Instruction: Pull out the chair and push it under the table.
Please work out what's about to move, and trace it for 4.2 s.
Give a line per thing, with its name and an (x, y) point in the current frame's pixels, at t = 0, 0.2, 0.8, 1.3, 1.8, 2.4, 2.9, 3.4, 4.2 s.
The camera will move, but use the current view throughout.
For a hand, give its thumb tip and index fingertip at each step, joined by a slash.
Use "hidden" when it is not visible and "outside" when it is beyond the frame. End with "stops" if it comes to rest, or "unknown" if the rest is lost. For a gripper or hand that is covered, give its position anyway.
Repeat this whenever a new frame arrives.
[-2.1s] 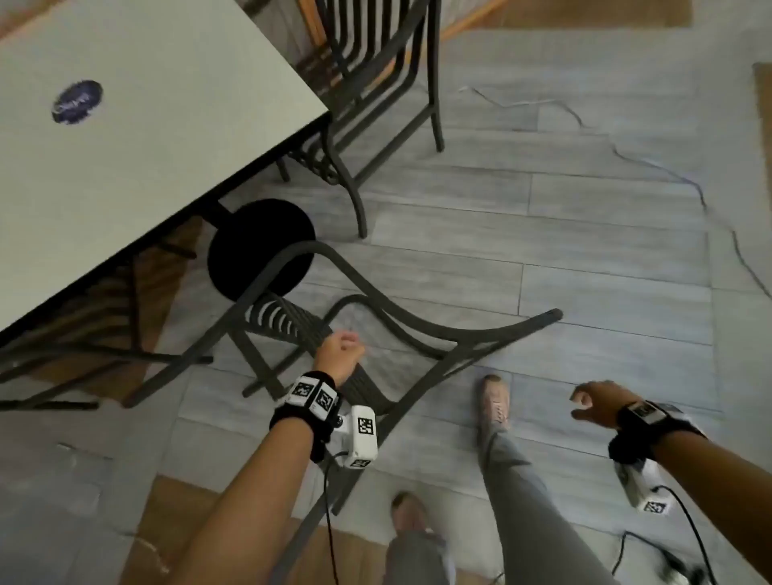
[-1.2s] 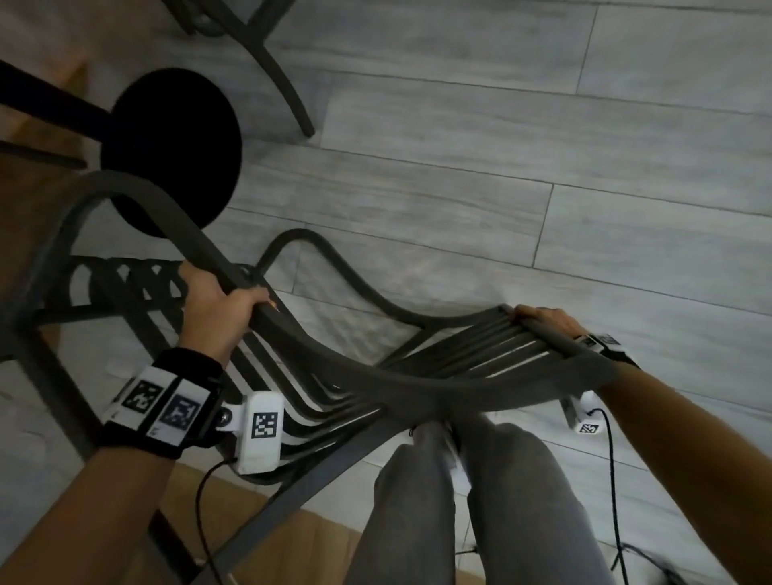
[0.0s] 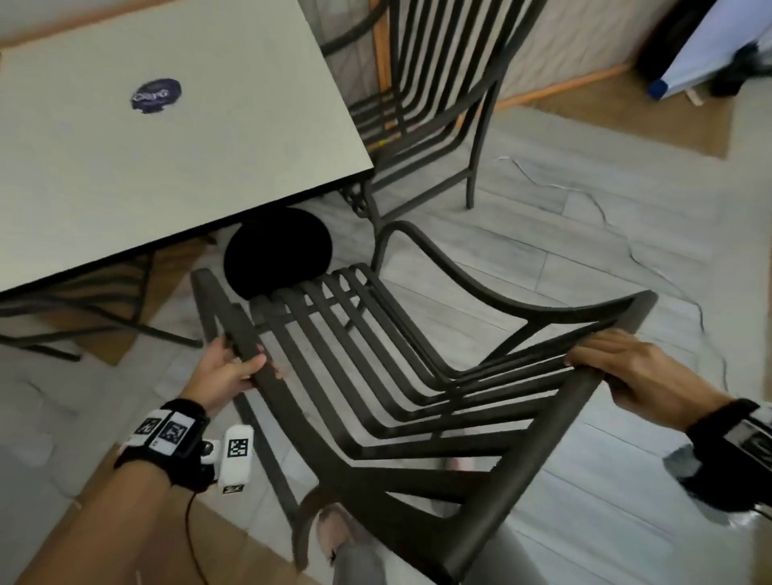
dark slatted armchair: (404, 404) (359, 417) (255, 446) (248, 422) (204, 424) (237, 407) (229, 351) (225, 314) (207, 319)
left hand: (261, 361)/(258, 344) (211, 369)/(213, 351) (109, 403)/(126, 362) (112, 387)/(126, 361) (74, 474)/(115, 416) (96, 562)/(138, 503) (79, 468)/(114, 431) (81, 416)/(108, 382) outside
right hand: (621, 380)/(570, 362) (508, 395)/(490, 393) (245, 563)/(219, 534) (204, 525)/(183, 499) (191, 514)/(153, 493) (281, 482)/(246, 470) (233, 393)/(219, 388) (217, 352)/(216, 356) outside

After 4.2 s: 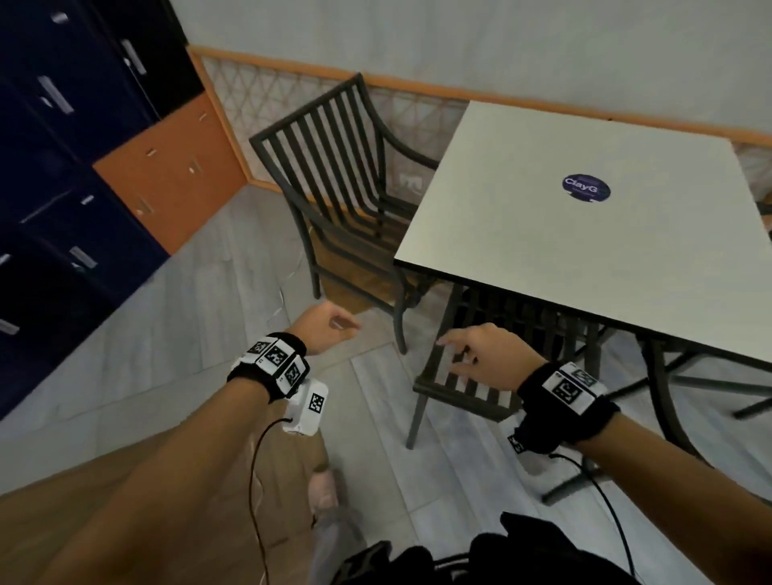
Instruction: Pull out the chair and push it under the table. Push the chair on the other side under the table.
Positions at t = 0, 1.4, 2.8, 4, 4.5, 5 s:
dark slatted armchair: (359, 217) (342, 189) (356, 190) (360, 193) (361, 201) (361, 201)
left hand: (356, 334)/(361, 330) (282, 177)/(273, 172) (303, 189)/(289, 179) (315, 204)/(305, 202) (325, 252)/(331, 239) unknown
right hand: (448, 367)/(438, 345) (353, 249)/(358, 240) (391, 243)/(391, 237) (380, 229)/(383, 220) (356, 264)/(361, 257) unknown

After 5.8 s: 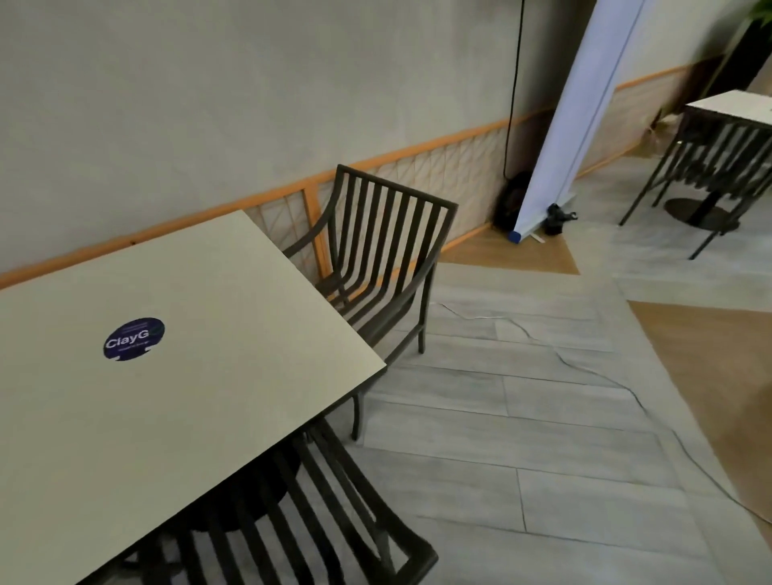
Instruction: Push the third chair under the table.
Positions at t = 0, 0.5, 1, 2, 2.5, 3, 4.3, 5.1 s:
dark slatted armchair: (302, 519) (302, 519) (302, 519) (302, 519) (302, 519) (302, 519) (302, 519) (286, 551)

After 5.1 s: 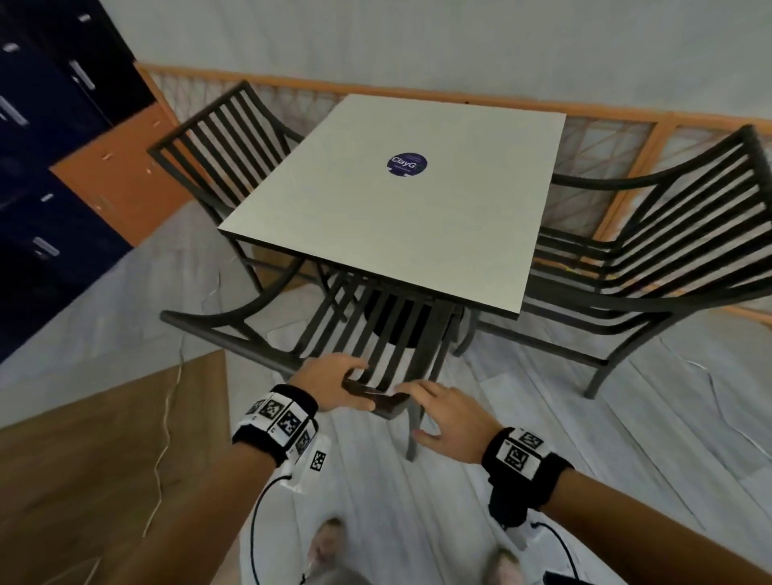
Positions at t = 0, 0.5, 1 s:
left hand: (375, 404)/(367, 364) (249, 353)/(252, 355) (242, 366)/(244, 365)
right hand: (411, 428)/(396, 386) (332, 386)/(334, 374) (337, 400)/(331, 395)

